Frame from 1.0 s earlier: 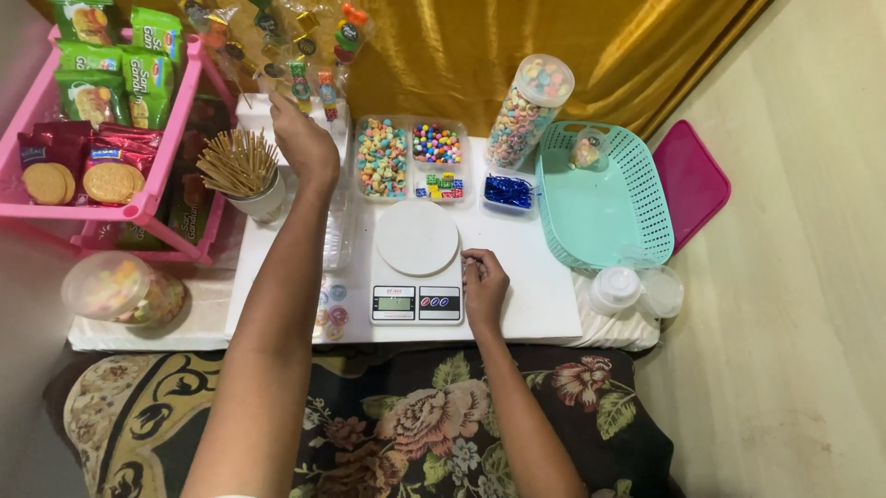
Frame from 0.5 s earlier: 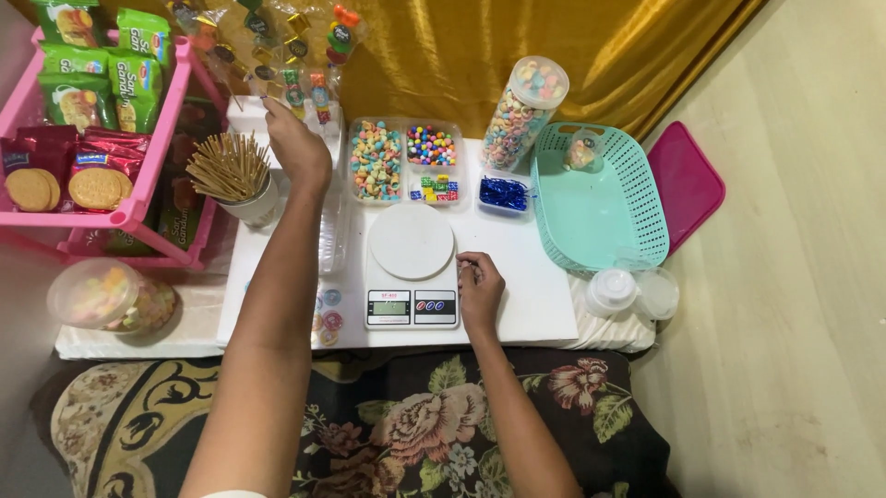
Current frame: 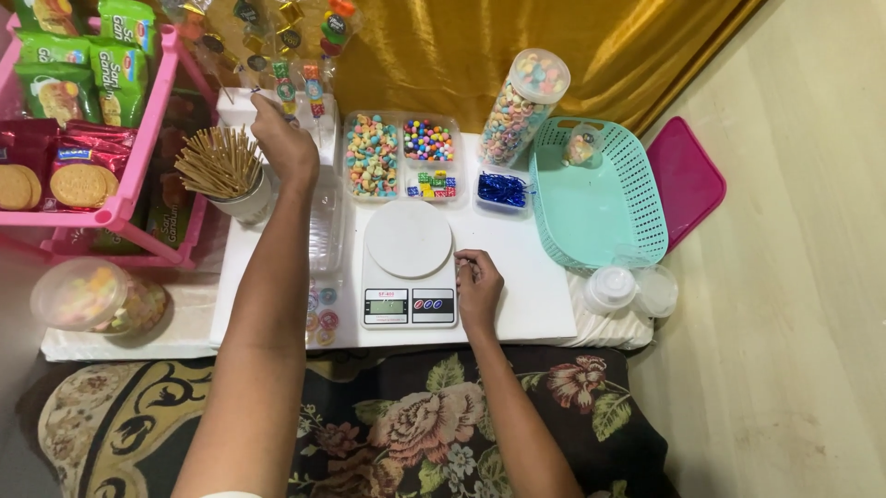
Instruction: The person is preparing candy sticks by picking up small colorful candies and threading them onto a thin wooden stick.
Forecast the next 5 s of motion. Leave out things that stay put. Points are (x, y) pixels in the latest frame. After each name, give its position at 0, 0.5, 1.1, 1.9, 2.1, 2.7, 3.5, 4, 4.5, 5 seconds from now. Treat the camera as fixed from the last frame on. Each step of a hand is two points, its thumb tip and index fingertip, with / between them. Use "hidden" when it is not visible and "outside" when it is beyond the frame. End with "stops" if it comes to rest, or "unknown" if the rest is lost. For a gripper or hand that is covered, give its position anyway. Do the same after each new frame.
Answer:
left hand: (293, 122)/(277, 108) (296, 128)/(280, 116) (292, 130)/(278, 108) (366, 209)/(326, 160) (399, 296)/(376, 237) (407, 322)/(388, 276) (252, 242)/(242, 225) (208, 190)/(193, 182) (202, 178)/(192, 173) (148, 192)/(136, 199)

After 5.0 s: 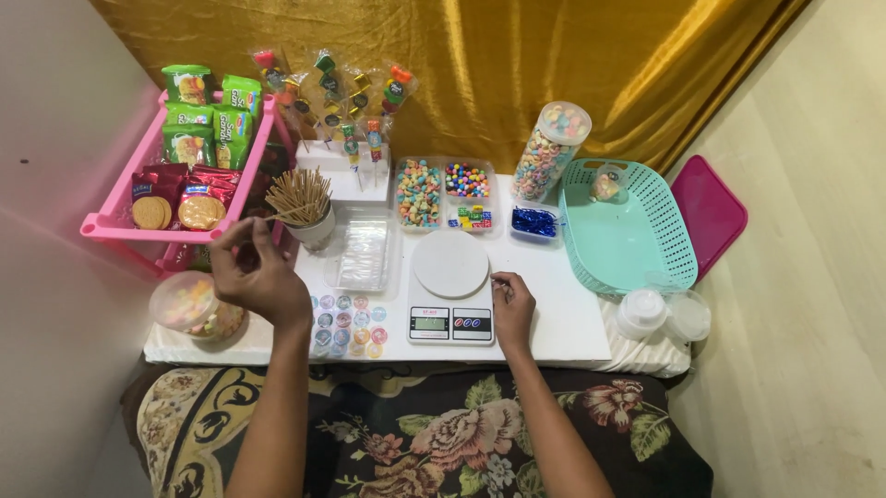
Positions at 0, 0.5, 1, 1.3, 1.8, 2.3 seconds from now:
thin wooden stick: (284, 213) (463, 289) (515, 269) (523, 273) stops
left hand: (256, 213)/(248, 217) (463, 312)/(466, 323) (474, 332)/(467, 307) (472, 331)/(468, 308) (466, 302)/(463, 295) (459, 213)/(466, 208)
right hand: (498, 288)/(489, 277) (463, 298)/(466, 278) (531, 277)/(516, 265) (537, 278)/(531, 272) stops

